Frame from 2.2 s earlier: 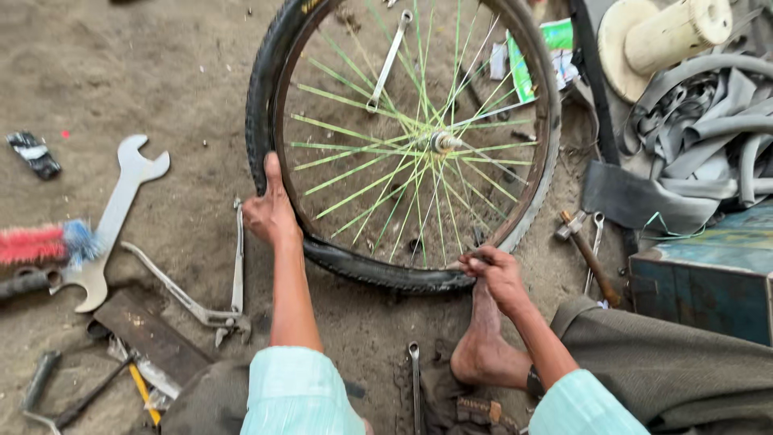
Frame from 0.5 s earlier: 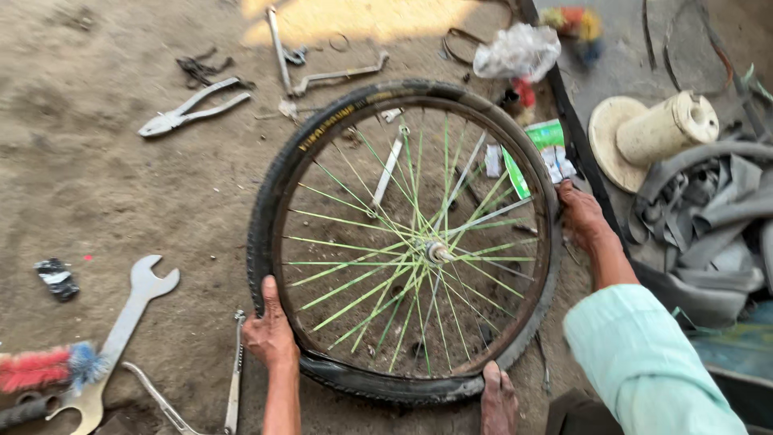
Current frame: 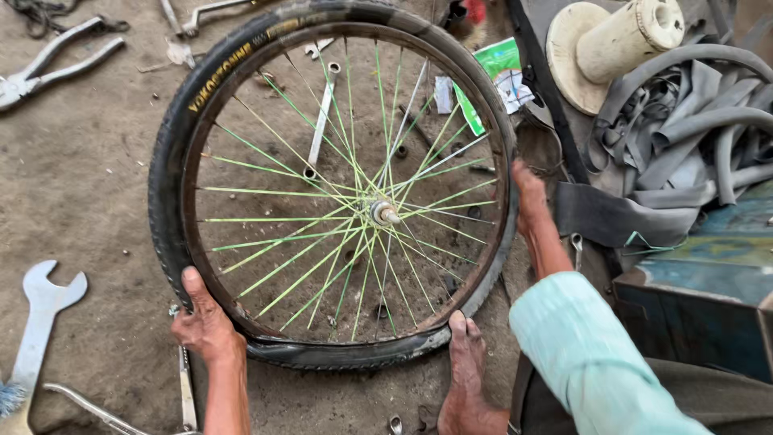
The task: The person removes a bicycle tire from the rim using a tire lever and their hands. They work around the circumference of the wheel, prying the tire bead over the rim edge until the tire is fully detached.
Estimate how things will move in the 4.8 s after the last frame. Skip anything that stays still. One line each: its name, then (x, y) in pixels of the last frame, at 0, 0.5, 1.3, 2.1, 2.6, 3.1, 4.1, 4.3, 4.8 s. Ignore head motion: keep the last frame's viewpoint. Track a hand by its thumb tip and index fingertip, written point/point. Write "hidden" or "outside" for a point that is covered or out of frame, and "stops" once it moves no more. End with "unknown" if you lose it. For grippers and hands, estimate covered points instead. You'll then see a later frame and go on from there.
bicycle wheel with green spokes and black tire: (344, 193) (338, 194) (346, 183) (348, 197) (361, 207) (365, 199) (360, 214) stops
left hand: (192, 268)/(214, 296) (189, 263)/(196, 291) (185, 269)/(208, 299) (181, 295)/(199, 323) (206, 281)/(220, 310) (198, 289)/(213, 313) (196, 288)/(228, 305) (203, 280)/(226, 295) (193, 284)/(227, 304)
right hand: (521, 168)/(506, 174) (508, 204)/(503, 206) (501, 247)/(507, 234) (490, 81)/(483, 88) (438, 4)/(440, 6) (373, 185)/(373, 132) (379, 375)/(391, 363) (382, 370)/(394, 356) (370, 357)/(364, 340)

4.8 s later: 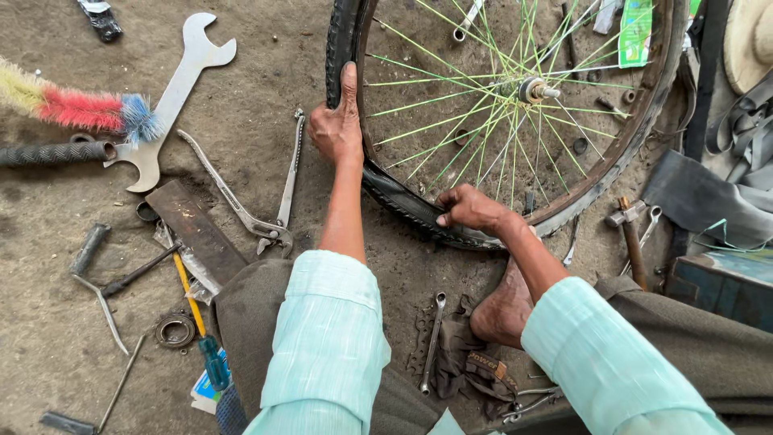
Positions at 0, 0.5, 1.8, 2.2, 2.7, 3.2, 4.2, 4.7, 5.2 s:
bicycle wheel with green spokes and black tire: (507, 80) (511, 75) (482, 70) (473, 69) (494, 80) (517, 65) (473, 41) (472, 40) (490, 56)
curved metal tire lever: (574, 239) (574, 239) (574, 239) (574, 239) (522, 212) (457, 177) (402, 152) (382, 198) (368, 181)
left hand: (353, 70)/(350, 115) (352, 71)/(342, 112) (350, 70)/(335, 100) (350, 65)/(320, 97) (351, 71)/(335, 104) (349, 64)/(348, 104) (339, 59)/(341, 89) (342, 67)/(346, 104) (362, 65)/(358, 92)
right hand: (441, 222)/(437, 209) (440, 213)/(432, 198) (512, 221)/(501, 213) (586, 266)/(586, 266) (583, 244)/(597, 234) (473, 179)/(446, 167) (408, 143)/(389, 164) (375, 208)/(384, 185) (348, 183)/(391, 167)

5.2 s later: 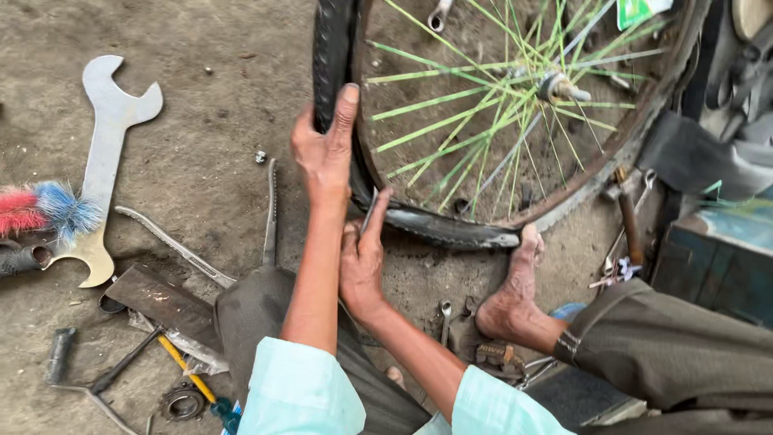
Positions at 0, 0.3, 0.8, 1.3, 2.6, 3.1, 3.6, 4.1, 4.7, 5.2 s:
bicycle wheel with green spokes and black tire: (519, 73) (521, 54) (528, 61) (542, 58) (537, 45) (526, 49) (520, 56) (523, 48) (533, 65) (527, 73)
curved metal tire lever: (367, 217) (367, 206) (371, 195) (383, 196) (436, 168) (430, 177) (427, 173) (416, 206) (393, 221) (388, 218)
left hand: (347, 97)/(339, 116) (341, 91)/(351, 132) (345, 84)/(349, 125) (349, 85)/(349, 130) (350, 81)/(358, 120) (353, 88)/(360, 124) (350, 94)/(354, 128) (348, 96)/(358, 130) (348, 102)/(354, 135) (352, 105)/(357, 131)
right hand: (346, 228)/(390, 195) (350, 221)/(381, 173) (367, 241)/(391, 187) (389, 231)/(400, 189) (450, 171)/(411, 157) (451, 171)/(418, 172) (446, 172)/(409, 178) (427, 212)/(400, 196) (389, 237)/(393, 202) (382, 237)/(390, 201)

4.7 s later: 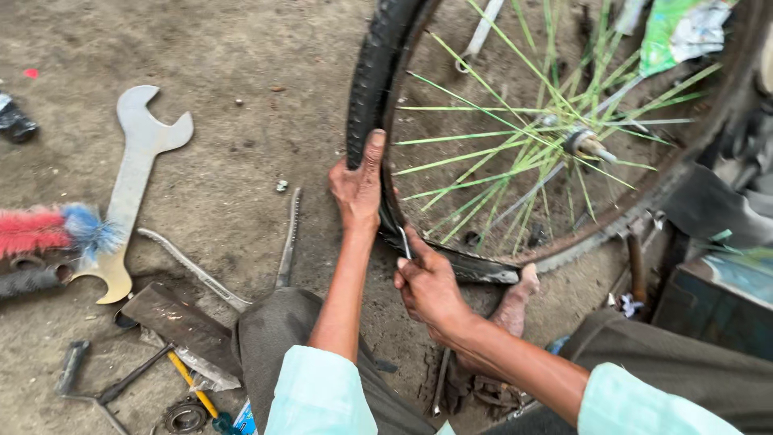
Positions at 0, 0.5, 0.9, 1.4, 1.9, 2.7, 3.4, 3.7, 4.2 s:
bicycle wheel with green spokes and black tire: (562, 121) (555, 127) (558, 127) (558, 130) (561, 129) (572, 121) (568, 115) (570, 111) (571, 105)
curved metal tire lever: (407, 249) (403, 246) (401, 245) (400, 244) (397, 244) (397, 230) (397, 217) (385, 229) (397, 280)
left hand: (378, 135)/(379, 164) (381, 140)/(382, 160) (382, 137)/(381, 160) (383, 138)/(383, 163) (387, 139)/(385, 154) (390, 139)/(392, 162) (398, 96)/(389, 127) (392, 95)/(384, 124) (395, 87)/(385, 126)
right hand: (401, 265)/(409, 229) (395, 264)/(406, 227) (389, 258)/(407, 223) (384, 257)/(408, 224) (381, 253)/(410, 222) (357, 239)/(414, 222) (352, 265)/(410, 226) (383, 272)/(400, 233) (452, 238)/(460, 225)

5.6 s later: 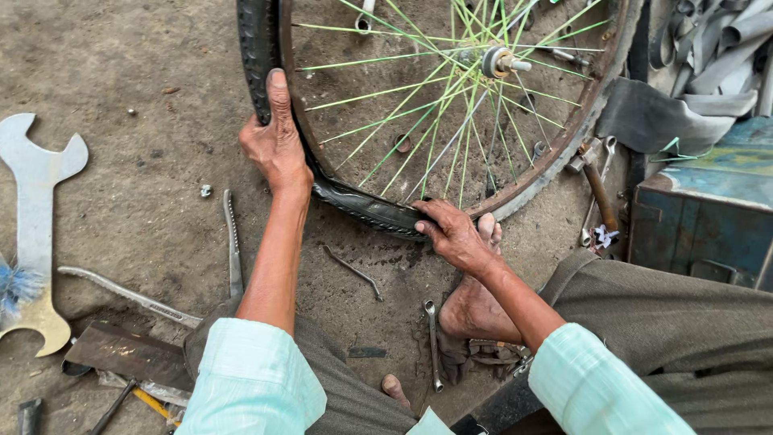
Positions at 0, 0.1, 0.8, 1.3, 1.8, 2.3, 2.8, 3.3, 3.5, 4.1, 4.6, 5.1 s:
bicycle wheel with green spokes and black tire: (453, 54) (450, 55) (443, 54) (447, 49) (444, 56) (450, 51) (455, 52) (447, 35) (441, 30) (437, 21) (406, 18) (428, 30)
curved metal tire lever: (355, 272) (355, 272) (355, 272) (355, 272) (354, 269) (360, 287) (379, 239) (373, 158) (370, 155) (358, 164) (356, 197) (343, 211)
left hand: (279, 81)/(292, 113) (275, 82)/(290, 112) (276, 81)/(292, 103) (275, 79)/(291, 107) (278, 80)/(293, 114) (281, 82)/(294, 108) (280, 78)/(297, 114) (275, 78)/(293, 114) (272, 78)/(292, 115) (268, 90)/(267, 114) (279, 76)/(293, 113) (281, 87)/(295, 126)
right hand: (417, 229)/(414, 206) (417, 231)/(414, 205) (434, 272)/(452, 231) (399, 313)/(386, 285) (375, 295)/(369, 265) (370, 307)/(370, 308) (401, 267)/(385, 241) (389, 163)/(364, 169) (390, 163)/(366, 171) (394, 171)/(362, 188) (372, 217)/(364, 206) (354, 234)/(356, 207)

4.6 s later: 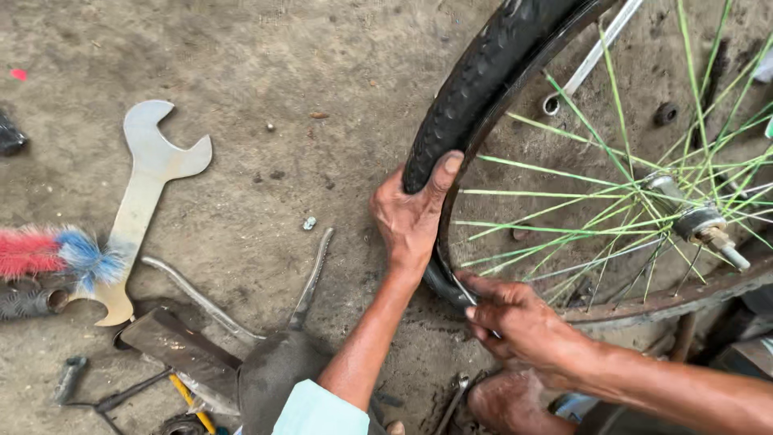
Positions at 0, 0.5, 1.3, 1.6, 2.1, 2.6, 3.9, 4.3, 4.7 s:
bicycle wheel with green spokes and black tire: (646, 175) (660, 194) (665, 194) (621, 166) (659, 197) (671, 182) (682, 194) (679, 178) (673, 166)
curved metal tire lever: (470, 298) (445, 296) (434, 290) (421, 284) (438, 274) (440, 263) (517, 259) (506, 245) (498, 241)
left hand: (459, 161)/(439, 180) (451, 166)/(431, 186) (449, 167)/(430, 190) (449, 151)/(429, 174) (467, 169)/(442, 153) (458, 164)/(446, 188) (460, 167)/(451, 189) (456, 158)/(448, 182) (450, 153)/(446, 177)
right hand: (471, 316)/(458, 283) (441, 314)/(446, 273) (418, 305)/(444, 265) (402, 288)/(454, 257) (404, 280)/(459, 263) (391, 304)/(455, 270) (532, 273)/(531, 276) (525, 253)/(533, 241) (519, 248)/(527, 236)

